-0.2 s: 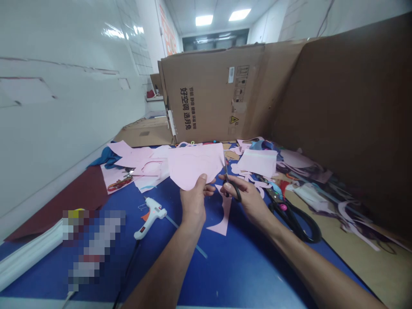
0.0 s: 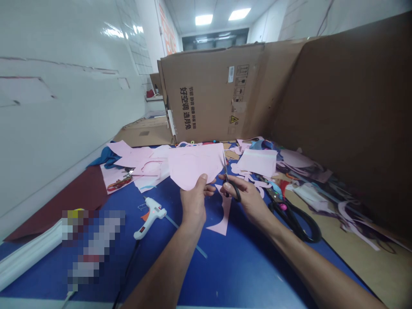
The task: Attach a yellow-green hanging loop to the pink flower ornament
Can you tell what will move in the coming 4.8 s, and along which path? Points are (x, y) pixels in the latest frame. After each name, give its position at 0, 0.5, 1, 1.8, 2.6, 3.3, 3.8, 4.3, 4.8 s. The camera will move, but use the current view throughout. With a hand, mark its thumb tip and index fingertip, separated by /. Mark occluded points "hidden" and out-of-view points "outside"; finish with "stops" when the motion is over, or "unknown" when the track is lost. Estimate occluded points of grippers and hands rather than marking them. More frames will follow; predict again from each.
pink sheet with a curved edge: (195, 165) (195, 164) (195, 165) (195, 165) (195, 165) (195, 164) (184, 158) (202, 163) (211, 170)
small black-handled scissors: (228, 179) (228, 178) (228, 178) (227, 178) (226, 178) (227, 179) (229, 176) (256, 160) (255, 164)
left hand: (208, 174)/(206, 174) (208, 174)/(207, 174) (208, 174)/(206, 174) (208, 174)/(207, 174) (207, 173)/(206, 175) (207, 173)/(205, 174) (194, 168)/(193, 171) (206, 177)/(205, 178) (213, 185)/(211, 185)
right hand: (222, 184)/(217, 178) (223, 183)/(218, 177) (222, 184)/(217, 177) (222, 183)/(217, 177) (221, 184)/(217, 177) (220, 186)/(217, 177) (224, 183)/(220, 176) (253, 162)/(245, 159) (246, 170)/(245, 161)

